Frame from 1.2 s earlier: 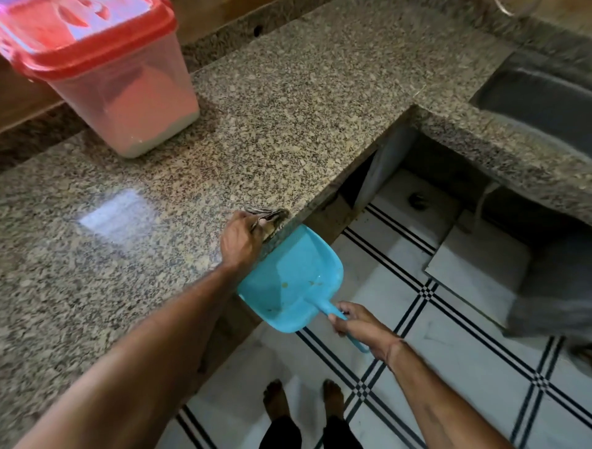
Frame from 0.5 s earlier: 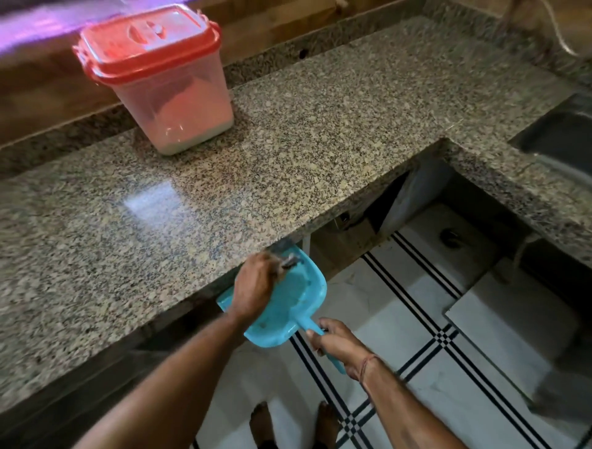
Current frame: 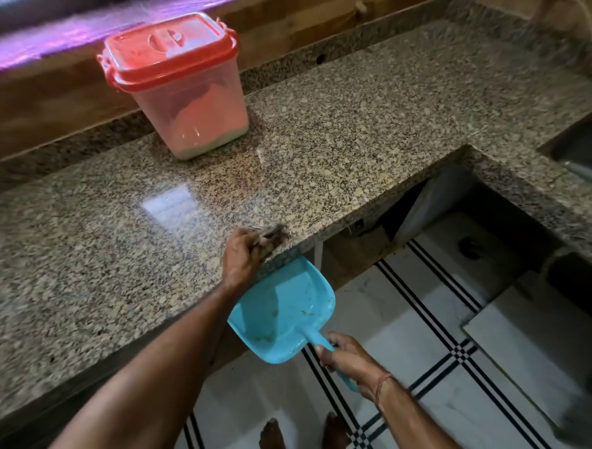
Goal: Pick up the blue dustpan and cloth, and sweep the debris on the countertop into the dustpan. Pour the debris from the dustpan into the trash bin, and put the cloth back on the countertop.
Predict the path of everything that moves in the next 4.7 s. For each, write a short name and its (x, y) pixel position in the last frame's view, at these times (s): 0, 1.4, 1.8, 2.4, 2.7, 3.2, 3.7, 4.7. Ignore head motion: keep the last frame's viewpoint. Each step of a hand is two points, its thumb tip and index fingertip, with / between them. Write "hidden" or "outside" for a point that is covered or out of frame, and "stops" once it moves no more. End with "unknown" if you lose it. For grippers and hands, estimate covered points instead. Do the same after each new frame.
blue plastic dustpan: (282, 311) (289, 313) (290, 327) outside outside outside outside outside
small striped cloth: (267, 239) (280, 242) (284, 301) outside outside outside outside outside
left hand: (264, 240)/(263, 240) (278, 247)/(271, 241) (281, 297)/(277, 298) outside outside outside outside outside
right hand: (317, 346)/(314, 347) (321, 349)/(319, 349) (320, 360)/(318, 360) outside outside outside outside outside

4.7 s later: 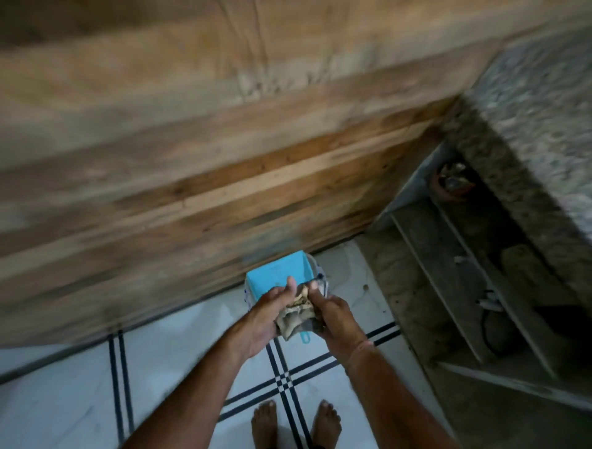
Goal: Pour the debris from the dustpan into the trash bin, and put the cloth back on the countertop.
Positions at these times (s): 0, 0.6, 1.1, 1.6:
small striped cloth: (299, 313) (583, 361) outside outside
left hand: (299, 277)/(306, 292) outside/(534, 292) outside outside
right hand: (307, 288)/(297, 297) outside/(584, 345) outside outside

